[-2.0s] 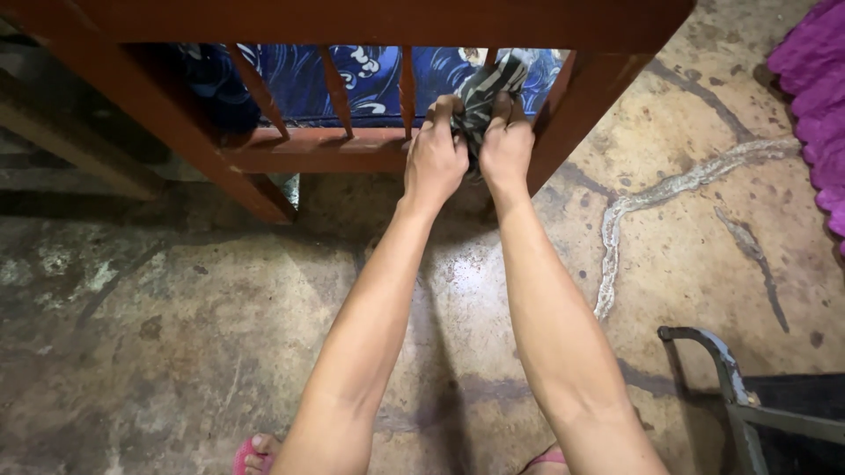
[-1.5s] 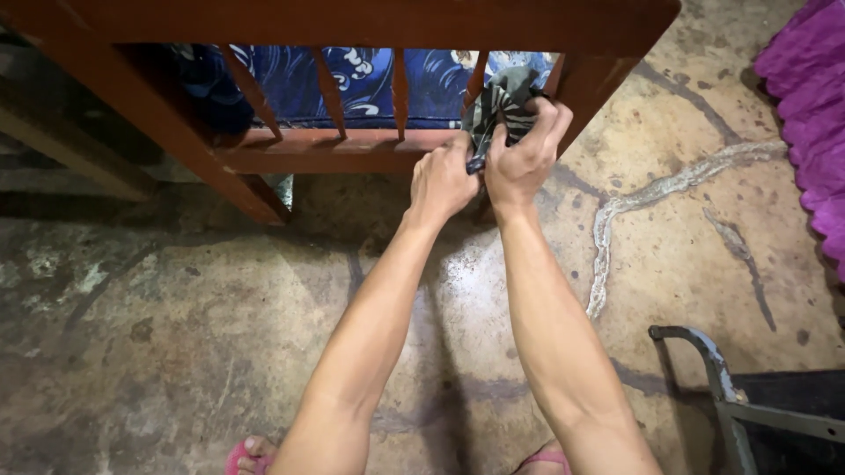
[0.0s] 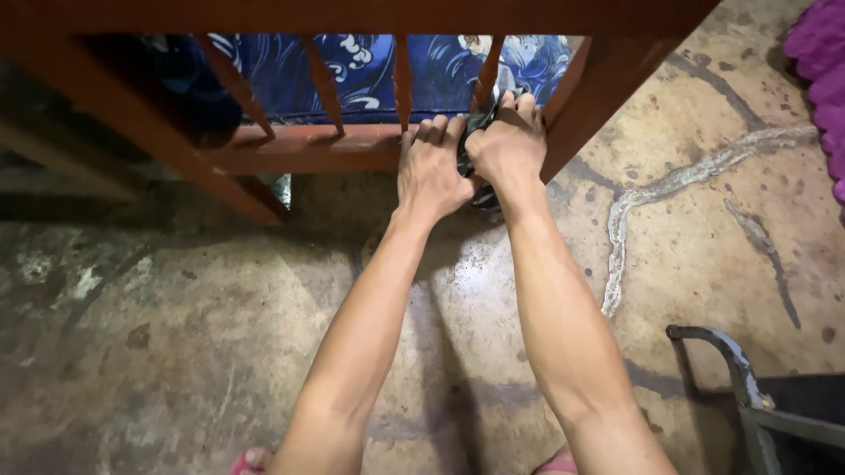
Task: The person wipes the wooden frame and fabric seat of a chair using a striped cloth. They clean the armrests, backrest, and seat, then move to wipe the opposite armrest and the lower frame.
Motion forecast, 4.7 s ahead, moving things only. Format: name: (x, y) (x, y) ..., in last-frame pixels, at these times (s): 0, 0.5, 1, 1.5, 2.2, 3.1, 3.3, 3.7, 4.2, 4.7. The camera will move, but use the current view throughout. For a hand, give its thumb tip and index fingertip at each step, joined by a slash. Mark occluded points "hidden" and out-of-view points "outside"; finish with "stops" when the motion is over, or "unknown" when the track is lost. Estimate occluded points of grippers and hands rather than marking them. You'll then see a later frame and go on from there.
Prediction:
dark striped cloth: (473, 152) (487, 155) (496, 173) (504, 178) (530, 153) (431, 119) (422, 142) (423, 137) (420, 147) (423, 149)
left hand: (476, 167)/(461, 118) (494, 161)/(479, 111) (500, 164)/(491, 115) (492, 169)/(503, 134) (505, 173)/(516, 138) (408, 148)/(400, 111) (416, 171)/(420, 154) (407, 184)/(399, 132) (416, 177)/(394, 119) (404, 165)/(399, 120)
right hand: (476, 122)/(501, 107) (492, 109)/(512, 99) (490, 117)/(510, 111) (513, 130)/(536, 126) (525, 141)/(549, 136) (450, 135)/(460, 96) (439, 156)/(451, 120) (434, 159)/(453, 127) (419, 184)/(446, 158) (419, 179)/(445, 136)

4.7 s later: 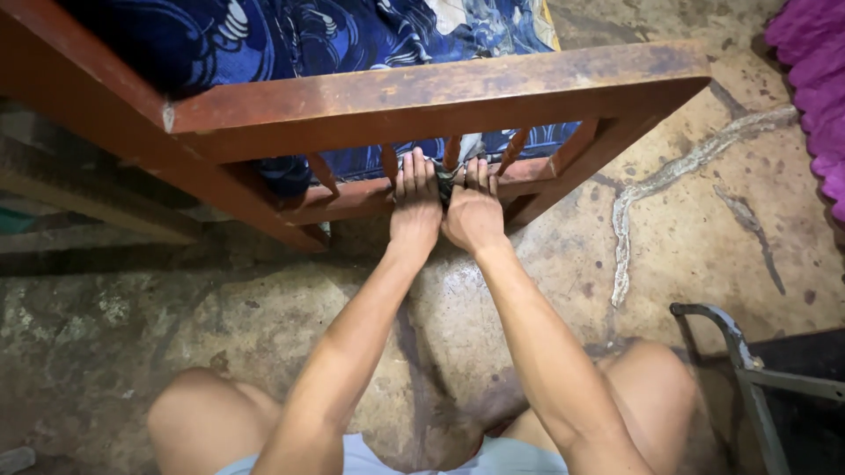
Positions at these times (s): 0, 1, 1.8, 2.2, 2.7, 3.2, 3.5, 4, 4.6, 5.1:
dark striped cloth: (446, 181) (448, 188) (450, 185) (453, 185) (465, 165) (460, 163) (457, 157) (448, 174) (464, 143) (460, 149)
left hand: (431, 196)/(425, 160) (435, 199)/(433, 165) (434, 204)/(429, 172) (436, 209)/(430, 168) (440, 203)/(429, 158) (460, 185)/(445, 132) (451, 180)/(448, 149) (441, 203)/(444, 177) (464, 157)/(450, 117) (453, 171)/(448, 153)
right hand: (444, 205)/(463, 167) (448, 211)/(462, 183) (452, 222)/(463, 189) (455, 211)/(461, 195) (466, 189)/(474, 170) (450, 127)/(453, 117) (449, 152)/(456, 130) (450, 163)/(464, 148) (465, 133)/(468, 129) (445, 147)/(460, 134)

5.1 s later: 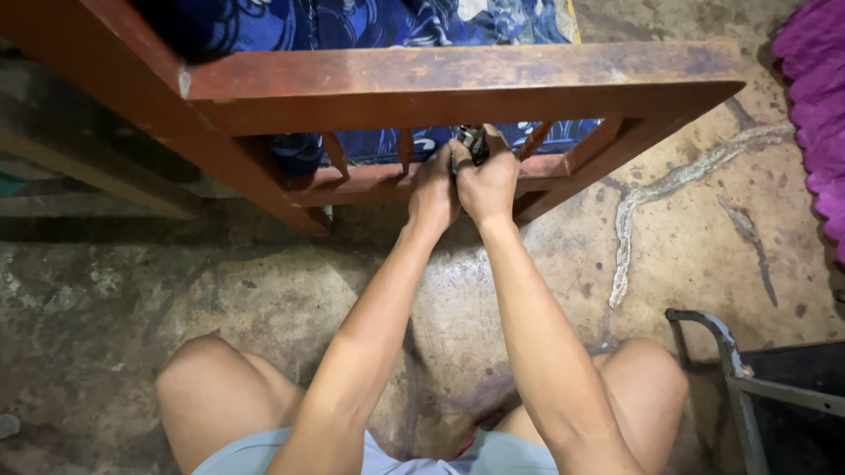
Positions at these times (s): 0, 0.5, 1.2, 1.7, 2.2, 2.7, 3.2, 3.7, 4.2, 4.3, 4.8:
dark striped cloth: (469, 145) (468, 161) (472, 140) (468, 141) (468, 144) (467, 151) (452, 170) (413, 157) (411, 142) stops
left hand: (459, 167)/(455, 147) (462, 193)/(449, 153) (459, 171)/(450, 125) (471, 160)/(464, 133) (468, 165)/(457, 146) (465, 178)/(458, 148) (449, 206)/(447, 169) (408, 191)/(385, 154) (410, 172)/(396, 134) (412, 178)/(402, 145) (405, 181)/(394, 157)
right hand: (454, 142)/(470, 130) (462, 156)/(472, 147) (472, 137)/(474, 131) (465, 130)/(472, 131) (457, 136)/(473, 121) (459, 147)/(473, 135) (464, 178)/(467, 177) (399, 162)/(414, 143) (405, 129)/(408, 120) (402, 135)/(410, 118) (391, 149)/(404, 129)

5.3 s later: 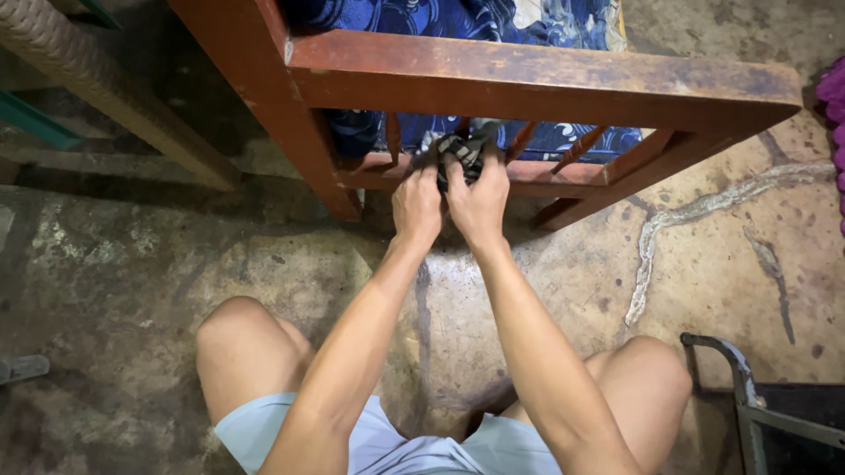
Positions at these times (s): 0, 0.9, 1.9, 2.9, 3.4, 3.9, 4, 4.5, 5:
dark striped cloth: (461, 154) (455, 165) (453, 172) (428, 173) (401, 160) (404, 166) stops
left hand: (436, 176)/(436, 164) (440, 179)/(447, 158) (440, 182)/(443, 155) (418, 193)/(414, 167) (394, 184)/(387, 151) (390, 184)/(388, 148) (389, 183)/(389, 148) (394, 189)/(390, 162) (392, 178)/(391, 148)
right hand: (451, 157)/(467, 151) (453, 171)/(451, 166) (450, 182)/(457, 161) (434, 186)/(442, 160) (410, 166)/(414, 144) (412, 164)/(412, 152) (410, 165)/(410, 154) (410, 181)/(408, 169) (414, 177)/(408, 155)

